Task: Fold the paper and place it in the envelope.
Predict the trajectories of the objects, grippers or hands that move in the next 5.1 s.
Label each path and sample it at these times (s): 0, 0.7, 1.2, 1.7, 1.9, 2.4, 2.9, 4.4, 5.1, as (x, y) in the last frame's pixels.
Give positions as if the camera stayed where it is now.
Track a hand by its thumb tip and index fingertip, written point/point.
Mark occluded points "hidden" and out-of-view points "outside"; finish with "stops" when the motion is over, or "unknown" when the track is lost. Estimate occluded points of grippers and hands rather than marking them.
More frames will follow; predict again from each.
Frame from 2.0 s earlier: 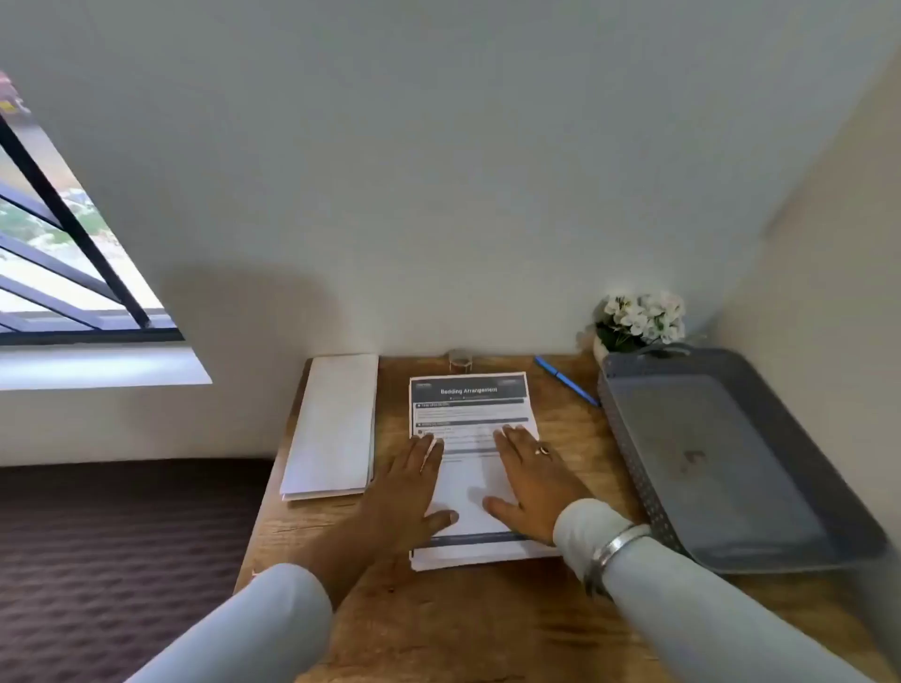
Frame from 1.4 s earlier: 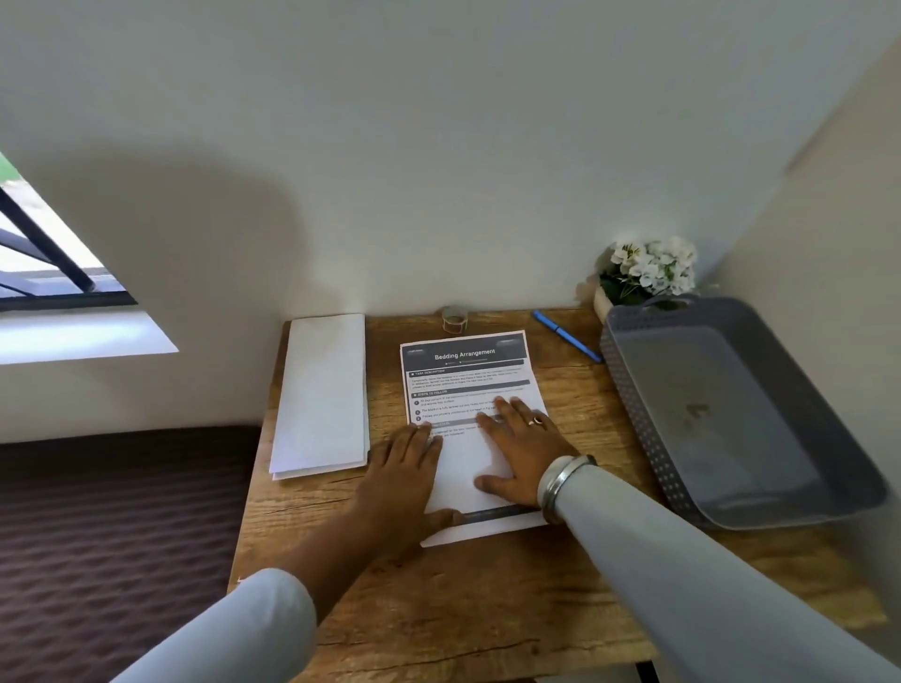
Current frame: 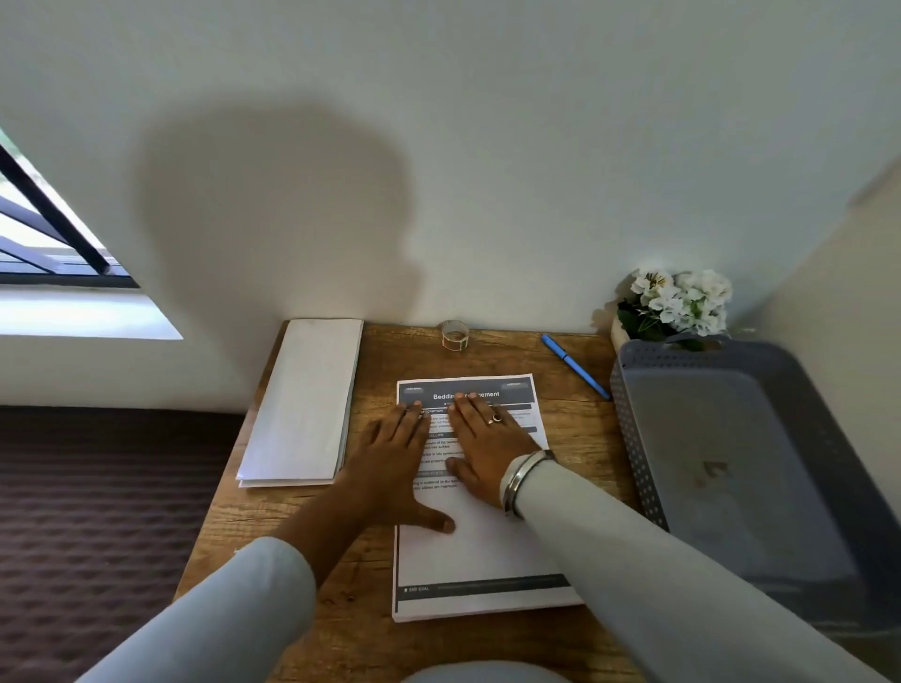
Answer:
printed Bedding Arrangement paper sheet: (476, 487) (476, 487) (480, 480) (488, 466) (486, 475) (490, 514) (492, 515) (486, 513) (495, 515)
left hand: (455, 518)/(427, 411) (437, 467)/(412, 378) (431, 471)/(407, 377) (423, 394)/(415, 359) (412, 385)/(411, 381) (417, 450)/(414, 443) (442, 462)/(457, 423) (446, 477)/(427, 424) (445, 470)/(429, 424)
right hand: (443, 456)/(454, 398) (480, 442)/(507, 383) (522, 385)/(525, 374) (550, 376)/(541, 372) (553, 389)/(544, 383) (555, 446)/(549, 445) (487, 454)/(489, 420) (492, 467)/(504, 419) (524, 462)/(530, 418)

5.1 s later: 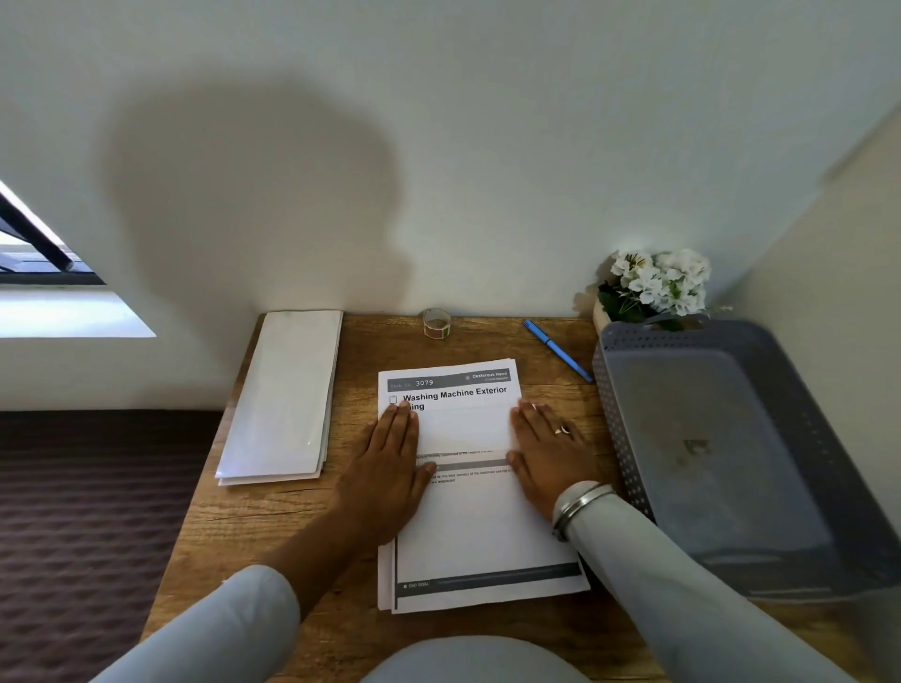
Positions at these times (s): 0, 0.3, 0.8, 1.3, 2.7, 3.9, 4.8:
printed Bedding Arrangement paper sheet: (479, 501) (478, 497) (478, 499) (475, 466) (467, 478) (462, 481) (458, 443)
left hand: (430, 458)/(412, 412) (428, 451)/(417, 398) (428, 453)/(425, 409) (411, 427)/(414, 413) (442, 468)/(418, 417) (424, 459)/(399, 412) (422, 428)/(418, 419)
right hand: (508, 446)/(514, 402) (508, 443)/(507, 391) (509, 445)/(504, 398) (515, 405)/(509, 399) (497, 448)/(507, 401) (499, 449)/(506, 403) (502, 417)/(503, 409)

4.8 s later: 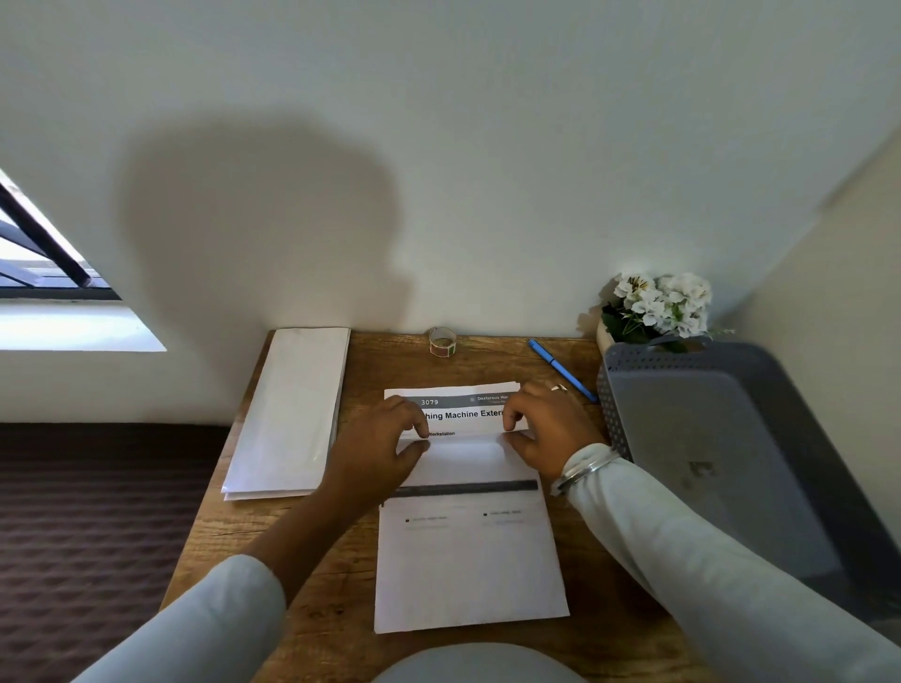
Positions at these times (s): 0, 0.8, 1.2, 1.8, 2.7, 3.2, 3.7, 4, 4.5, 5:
printed Bedding Arrangement paper sheet: (463, 462) (453, 462) (473, 463) (444, 463) (452, 467) (448, 469) (440, 469) (447, 470) (471, 440) (461, 444)
left hand: (427, 446)/(424, 437) (436, 484)/(422, 434) (463, 471)/(447, 420) (432, 480)/(405, 432) (444, 460)/(434, 451) (443, 440)/(447, 433) (382, 432)/(388, 433) (405, 456)/(403, 454) (446, 434)/(441, 423) (435, 390)/(434, 398)
right hand: (507, 436)/(508, 428) (479, 476)/(479, 434) (497, 466)/(506, 418) (460, 479)/(461, 430) (466, 448)/(461, 435) (451, 443)/(449, 448) (501, 448)/(501, 453) (499, 418)/(499, 416) (483, 385)/(482, 383) (447, 401)/(453, 418)

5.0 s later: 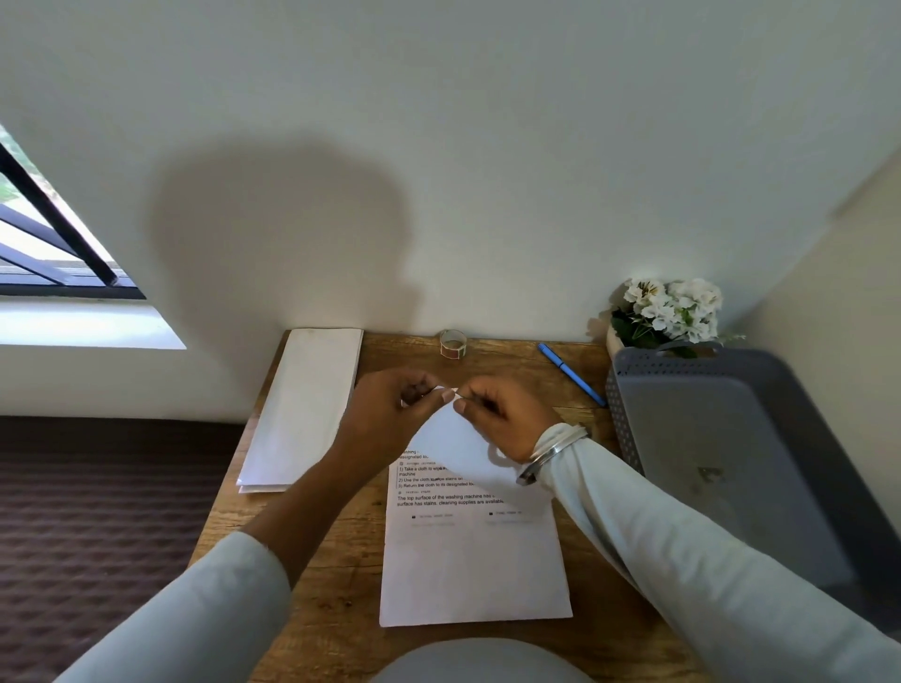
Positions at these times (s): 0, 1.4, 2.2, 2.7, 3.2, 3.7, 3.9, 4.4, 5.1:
printed Bedding Arrangement paper sheet: (470, 442) (455, 444) (414, 469) (409, 474) (410, 473) (426, 471) (444, 468) (471, 470) (499, 478)
white envelope: (304, 403) (304, 403) (304, 403) (304, 403) (304, 399) (306, 398) (314, 392) (327, 402) (348, 402)
left hand: (446, 388)/(445, 396) (409, 430)/(404, 438) (356, 447)/(352, 449) (308, 474)/(314, 449) (303, 485)/(316, 452) (313, 442)/(322, 436) (334, 433)/(353, 433) (370, 456)/(375, 428) (418, 443)/(418, 418)
right hand: (457, 400)/(462, 416) (468, 426)/(464, 412) (432, 449)/(431, 435) (425, 458)/(426, 445) (424, 457)/(427, 443) (442, 452)/(444, 439) (460, 452)/(458, 442) (487, 453)/(488, 441) (509, 448)/(513, 438)

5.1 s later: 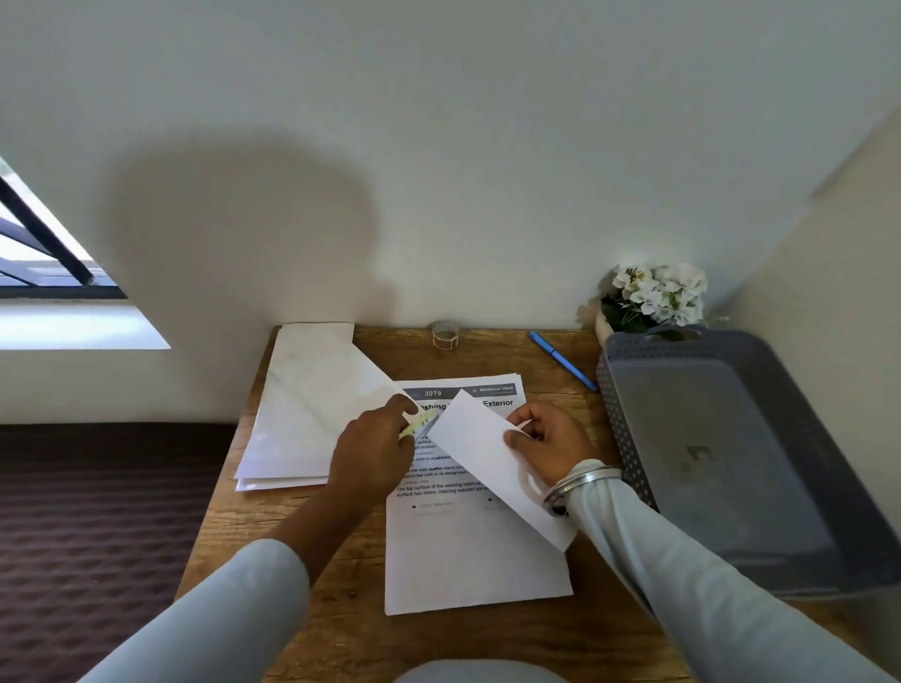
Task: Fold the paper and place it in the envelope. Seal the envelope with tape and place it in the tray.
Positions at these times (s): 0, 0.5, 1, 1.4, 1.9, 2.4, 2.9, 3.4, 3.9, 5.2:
printed Bedding Arrangement paper sheet: (497, 465) (503, 459) (485, 463) (483, 464) (470, 454) (458, 436) (466, 413) (481, 400) (483, 396) hidden
white envelope: (342, 396) (351, 394) (349, 392) (370, 396) (362, 393) (368, 391) (379, 389) (391, 393) (387, 400) (455, 297)
left hand: (415, 433)/(414, 408) (431, 422)/(431, 401) (429, 414)/(431, 395) (449, 415)/(447, 393) (438, 412)/(437, 389) (440, 405)/(435, 381) (454, 406)/(453, 385) (474, 408)/(470, 384) (482, 409)/(475, 377) (415, 259)/(419, 247)
right hand: (506, 434)/(509, 425) (509, 425)/(514, 416) (486, 436)/(488, 428) (463, 422)/(470, 409) (472, 428)/(478, 407) (478, 437)/(485, 412) (468, 432)/(479, 404) (467, 423)/(465, 409) (473, 420)/(466, 408) (521, 287)/(526, 279)

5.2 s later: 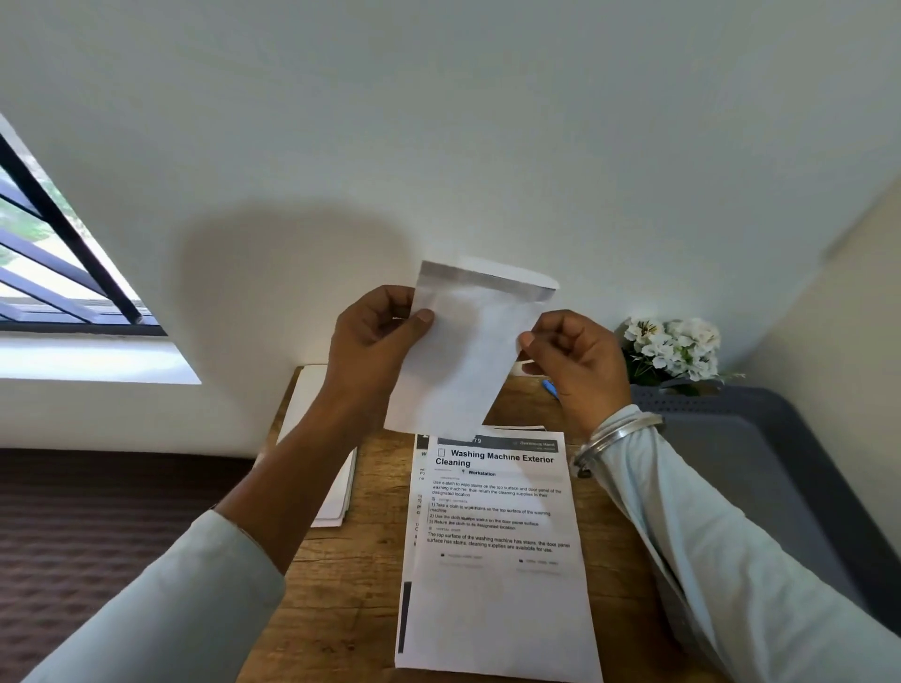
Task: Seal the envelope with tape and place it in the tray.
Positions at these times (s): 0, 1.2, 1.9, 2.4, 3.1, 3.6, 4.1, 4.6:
white envelope: (463, 348) (481, 416) (492, 519) (496, 580) (492, 601) stops
left hand: (424, 314)/(429, 303) (455, 380)/(458, 360) (430, 442)/(438, 441) (420, 481)/(424, 492) (420, 552)/(432, 513) (405, 559)/(420, 518) stops
right hand: (526, 341)/(530, 334) (521, 367)/(532, 329) (497, 434)/(499, 403) (484, 478)/(484, 452) (467, 543)/(458, 498) (484, 516)/(468, 470) (481, 528)/(462, 478) (492, 542)/(467, 489)

